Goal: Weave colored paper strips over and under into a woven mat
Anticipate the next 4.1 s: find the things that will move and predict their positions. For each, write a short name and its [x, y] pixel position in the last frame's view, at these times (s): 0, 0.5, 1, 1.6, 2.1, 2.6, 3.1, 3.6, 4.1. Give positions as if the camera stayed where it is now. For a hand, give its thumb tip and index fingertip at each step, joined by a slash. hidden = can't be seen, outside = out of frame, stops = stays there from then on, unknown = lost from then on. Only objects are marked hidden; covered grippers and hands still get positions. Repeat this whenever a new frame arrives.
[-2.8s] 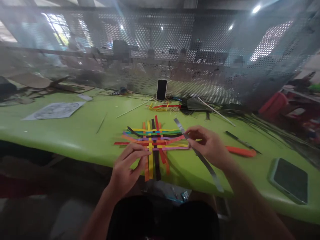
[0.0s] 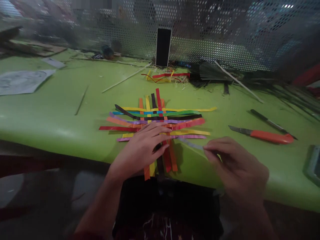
gray paper strip: [208, 151] [207, 152] [207, 156] [204, 153] [205, 149] [209, 144] [208, 142] [204, 148] [202, 145]
right hand: [208, 150]/[207, 151] [202, 148]/[199, 149] [201, 152]/[197, 150] [197, 149]/[189, 147] [199, 144]/[191, 146] [203, 139]/[195, 141] [202, 137]/[191, 138] [198, 143]/[190, 139] [201, 141]/[192, 138]

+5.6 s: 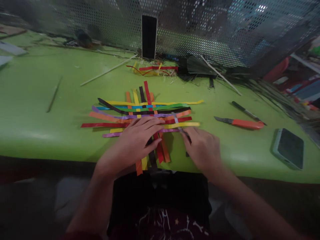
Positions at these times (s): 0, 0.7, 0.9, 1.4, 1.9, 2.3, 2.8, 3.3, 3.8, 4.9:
gray paper strip: [187, 137] [180, 141] [177, 142] [184, 147] [188, 150] [192, 161] [196, 164] [210, 168] [281, 193] [201, 208]
left hand: [162, 138]/[166, 128] [161, 139]/[167, 129] [160, 138]/[166, 129] [161, 137]/[167, 129] [162, 137]/[166, 129] [161, 137]/[164, 129] [161, 136]/[164, 130] [161, 135]/[165, 129] [151, 143]/[167, 141] [195, 218]/[194, 220]
right hand: [185, 130]/[185, 134] [178, 137]/[174, 130] [173, 143]/[169, 131] [182, 151]/[174, 137] [196, 158]/[192, 149] [204, 174]/[196, 168] [202, 167]/[195, 172] [213, 170]/[211, 171] [293, 194]/[296, 192] [201, 220]/[204, 208]

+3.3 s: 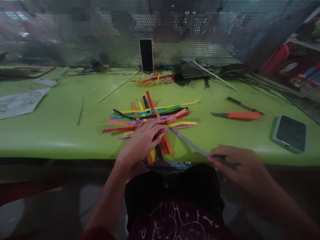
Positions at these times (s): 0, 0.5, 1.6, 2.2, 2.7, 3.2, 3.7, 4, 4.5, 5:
gray paper strip: [208, 155] [258, 162] [203, 190] [199, 194] [195, 191] [191, 191] [193, 193] [193, 195] [191, 195] [191, 194]
left hand: [163, 133]/[167, 128] [155, 137]/[166, 133] [200, 200]/[199, 203] [196, 200]/[195, 206] [189, 194]/[192, 197] [193, 197]/[192, 203] [196, 196]/[196, 196] [200, 205]/[191, 197] [196, 200]/[186, 201] [195, 195]/[188, 198]
right hand: [210, 156]/[209, 158] [265, 160]/[270, 160] [202, 196]/[206, 190] [198, 197]/[203, 191] [196, 192]/[201, 192] [192, 195]/[195, 198] [191, 195]/[195, 194] [193, 197]/[194, 198] [188, 197]/[193, 195] [189, 196]/[195, 198]

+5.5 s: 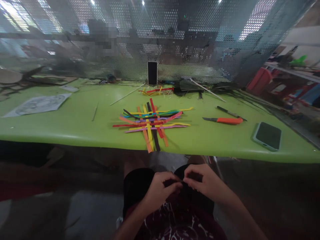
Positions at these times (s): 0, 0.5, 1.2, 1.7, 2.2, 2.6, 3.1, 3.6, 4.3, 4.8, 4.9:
gray paper strip: [183, 181] [184, 184] [183, 183] [186, 179] [186, 176] [186, 177] [185, 177] [187, 174] [203, 177] [224, 180] [207, 172]
left hand: [182, 183]/[181, 187] [185, 189]/[180, 188] [186, 187]/[174, 190] [183, 185]/[178, 187] [182, 186]/[177, 186] [182, 188]/[177, 187] [181, 187]/[179, 189] [180, 184]/[177, 186] [167, 175]/[172, 162] [176, 171]/[181, 178] [172, 169]/[179, 170]
right hand: [183, 179]/[186, 183] [188, 182]/[190, 185] [185, 181]/[188, 184] [179, 182]/[182, 186] [178, 181]/[181, 184] [177, 183]/[180, 187] [177, 181]/[181, 187] [180, 175]/[186, 180] unknown

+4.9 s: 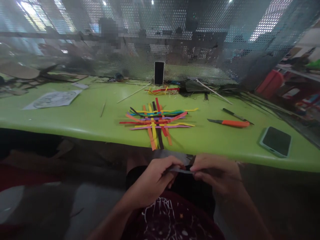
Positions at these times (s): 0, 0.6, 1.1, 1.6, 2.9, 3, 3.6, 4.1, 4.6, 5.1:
gray paper strip: [210, 173] [191, 144] [192, 142] [203, 133] [195, 153] [195, 154] [188, 141] [186, 137] [186, 138] [184, 141]
left hand: [175, 168]/[182, 169] [151, 148]/[155, 138] [146, 137]/[148, 137] [150, 120]/[149, 119] [168, 129]/[172, 126] [169, 131]/[172, 128] stops
right hand: [197, 174]/[193, 171] [174, 139]/[169, 140] [172, 141]/[168, 143] [181, 133]/[177, 135] [188, 143]/[179, 139] [188, 144]/[180, 140] [189, 139]/[178, 138] [191, 137]/[178, 133] [188, 135]/[178, 135] [184, 135]/[177, 136]

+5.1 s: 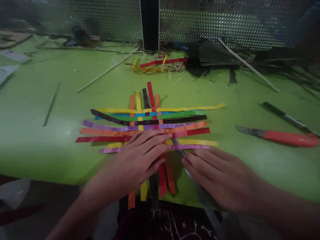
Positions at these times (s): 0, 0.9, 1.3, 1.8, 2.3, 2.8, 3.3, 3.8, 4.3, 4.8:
gray paper strip: [196, 185] [197, 188] [197, 189] [195, 185] [193, 184] [195, 178] [192, 170] [190, 175] [188, 179] [182, 182]
left hand: [163, 156]/[171, 148] [163, 157]/[170, 149] [162, 156]/[169, 148] [160, 156]/[170, 147] [161, 155]/[170, 147] [164, 157]/[171, 149] [163, 158]/[171, 148] [164, 158]/[171, 149] [164, 157]/[172, 147] [159, 150]/[163, 146]
right hand: [197, 173]/[182, 165] [196, 170]/[183, 165] [194, 169]/[183, 165] [193, 168]/[182, 164] [198, 171]/[180, 161] [206, 171]/[184, 164] [198, 160]/[182, 153] [203, 169]/[183, 163] [186, 176]/[178, 165] [187, 137]/[182, 133]

